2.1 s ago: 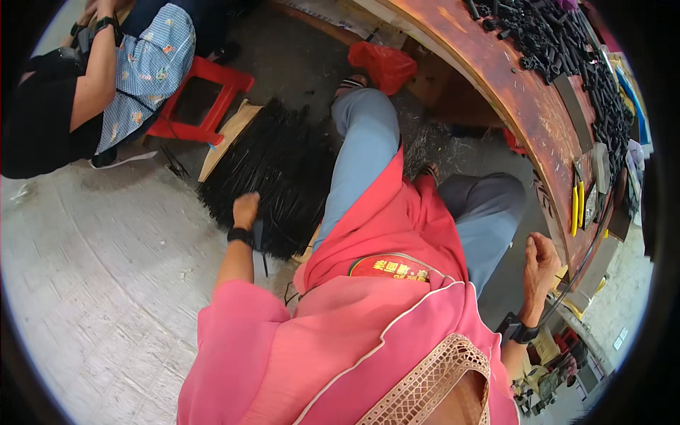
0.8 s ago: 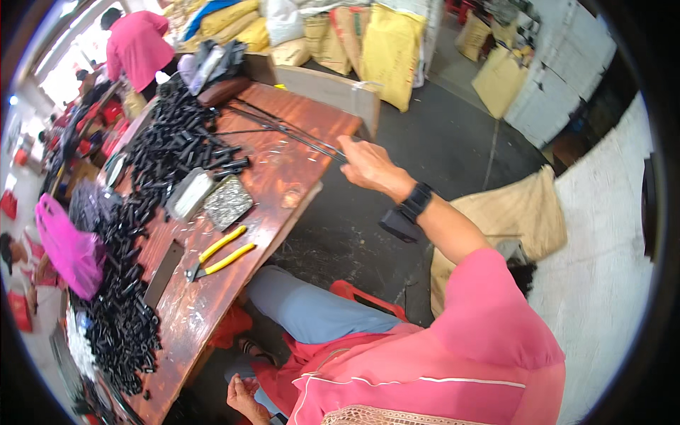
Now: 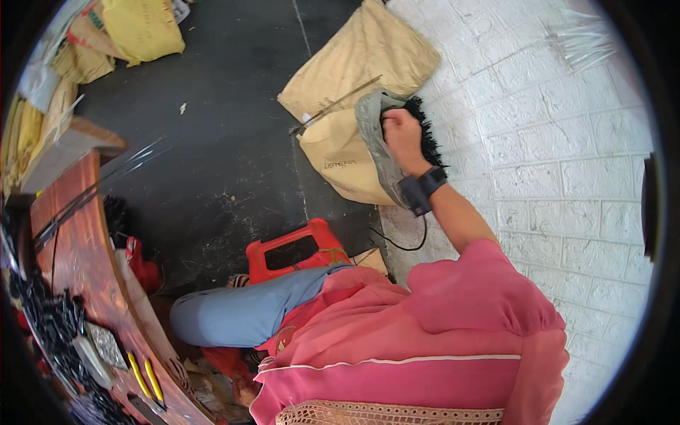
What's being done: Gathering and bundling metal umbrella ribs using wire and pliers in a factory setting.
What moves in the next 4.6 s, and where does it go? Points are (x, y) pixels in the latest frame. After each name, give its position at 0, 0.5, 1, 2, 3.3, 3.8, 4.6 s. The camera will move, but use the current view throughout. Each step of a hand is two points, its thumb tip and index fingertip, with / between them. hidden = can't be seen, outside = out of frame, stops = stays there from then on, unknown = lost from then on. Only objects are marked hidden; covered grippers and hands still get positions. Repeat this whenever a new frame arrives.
left hand: (234, 379)/(234, 374) (228, 371)/(230, 368) (229, 378)/(230, 376) (219, 376)/(220, 375) (218, 382)/(219, 380) (217, 378)/(218, 376) (217, 374)/(218, 371)
right hand: (385, 120)/(382, 116) (386, 134)/(385, 131) (388, 140)/(388, 133) (396, 178)/(399, 173) (403, 170)/(389, 150) (405, 171)/(401, 166) (398, 169)/(396, 167)

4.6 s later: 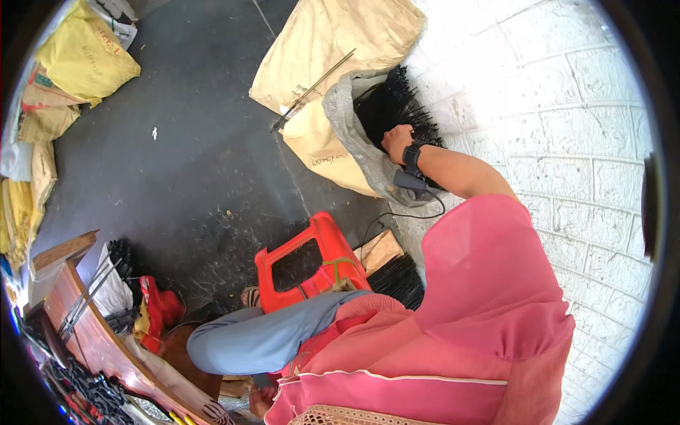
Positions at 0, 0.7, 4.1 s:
left hand: (251, 389)/(252, 385) (254, 391)/(256, 387) (51, 330)/(52, 304)
right hand: (396, 151)/(394, 149) (397, 149)/(392, 145) (99, 283)/(79, 268)

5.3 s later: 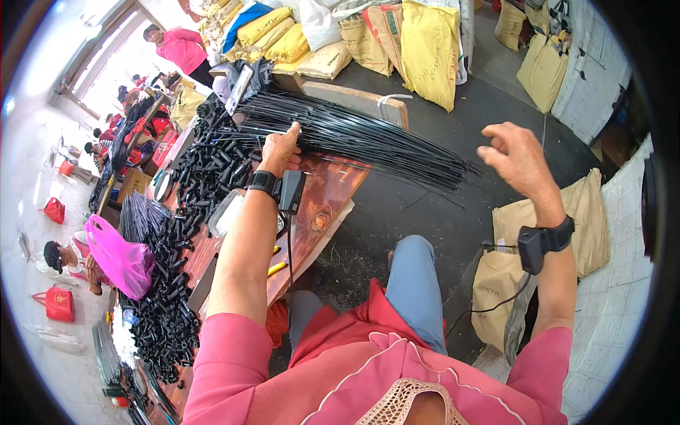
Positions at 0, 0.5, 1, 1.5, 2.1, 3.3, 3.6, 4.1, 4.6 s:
large bundle of black umbrella ribs: (345, 133) (377, 140) (376, 147) stops
tan woven sack with grey lining: (501, 303) (501, 303) (501, 303) (501, 303) (501, 303) (522, 297) (512, 293) (514, 296) (521, 299)
single black umbrella rib: (416, 199) (416, 199) (416, 199) (416, 199) (467, 197) (274, 215) (224, 254) (215, 281) (221, 274)
left hand: (299, 120)/(296, 149) (291, 122)/(284, 146) (244, 150)/(236, 147) (253, 138)/(242, 125) (246, 142)/(237, 127) (275, 318)/(292, 284) (246, 329)/(266, 345) (233, 323)/(253, 347) (231, 304)/(250, 328)
right hand: (486, 152)/(489, 137) (523, 222)/(525, 226) (458, 256)/(459, 259) (452, 207)/(451, 206) (441, 235)/(442, 235) (527, 292)/(523, 290) (532, 313)/(536, 307) (532, 276)/(540, 268) (571, 289)/(574, 286)

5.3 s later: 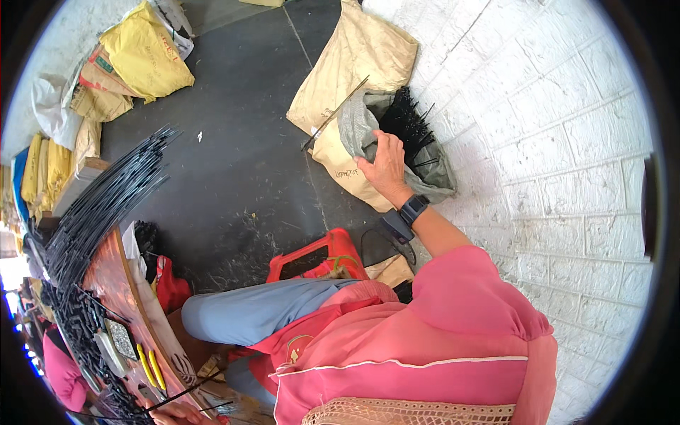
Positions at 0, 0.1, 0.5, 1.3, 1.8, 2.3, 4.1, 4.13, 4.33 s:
tan woven sack with grey lining: (367, 151) (365, 148) (352, 154) (327, 198) stops
single black umbrella rib: (159, 404) (163, 404) (176, 412) (97, 364) hidden hidden hidden hidden hidden
small bunch of black umbrella ribs: hidden hidden hidden hidden hidden hidden (32, 193) (30, 192) (17, 196)
left hand: (148, 414)/(173, 418) (148, 413)/(176, 418) (149, 422)/(174, 424) outside/(196, 416) unknown
right hand: (362, 158)/(377, 132) (364, 160)/(377, 134) (353, 166)/(359, 144) (139, 415)/outside (53, 365)/(56, 366) (44, 207)/(49, 201) (43, 194)/(56, 190) (41, 193)/(54, 190) (20, 209)/(32, 210)

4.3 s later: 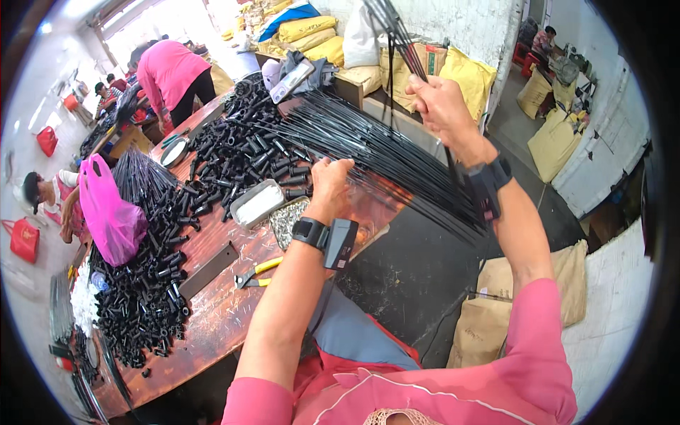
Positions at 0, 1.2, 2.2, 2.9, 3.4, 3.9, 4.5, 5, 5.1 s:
small bunch of black umbrella ribs: (416, 69) (196, 392) (168, 356) (178, 341) (139, 373) (141, 366) (148, 361) (157, 364) (171, 379)
left hand: (347, 162)/(340, 162) (195, 404)/(220, 385) (169, 355)/(163, 311) (178, 344)/(180, 304) (134, 371)/(120, 327) (135, 359)/(130, 323) (137, 355)/(134, 316) (145, 363)/(142, 317) (152, 369)/(148, 325)
right hand: (407, 77)/(406, 94) (244, 418)/(240, 409) (235, 367)/(241, 365) (234, 364)/(241, 361) (333, 238)/(335, 240) (365, 168)/(371, 167) (374, 127)/(377, 125) (375, 112)/(386, 116) (360, 172)/(369, 168)

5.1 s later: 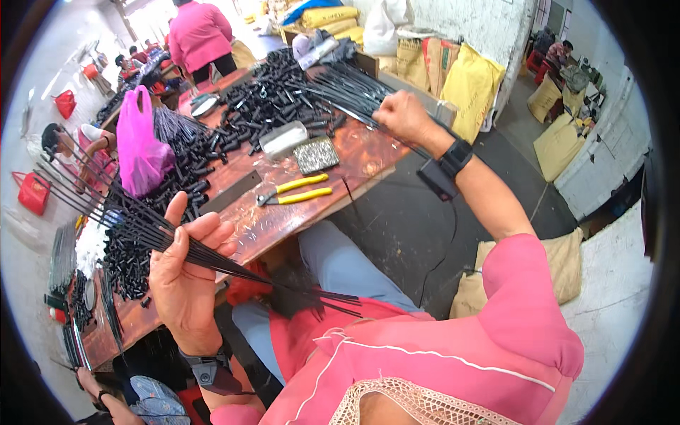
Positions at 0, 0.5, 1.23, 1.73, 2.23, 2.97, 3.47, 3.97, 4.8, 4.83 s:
small bunch of black umbrella ribs: (191, 250) (199, 275) (212, 248) hidden hidden hidden hidden hidden (142, 327) (139, 328)
single black umbrella rib: (353, 202) (353, 202) (353, 202) (353, 202) (353, 202) (450, 256) (441, 245) (486, 222) (469, 227) (477, 218)
left hand: (178, 229)/(186, 195) (177, 250)/(179, 218) (162, 199)/(170, 165) unknown
right hand: (377, 117)/(384, 117) (348, 253)/(353, 241) (425, 292)/(425, 298) (430, 297)/(428, 298) (428, 277)/(426, 277) (437, 259)/(436, 259) (435, 248)/(435, 250) (465, 240)/(460, 244) (444, 241)/(442, 251) (448, 233)/(443, 246)

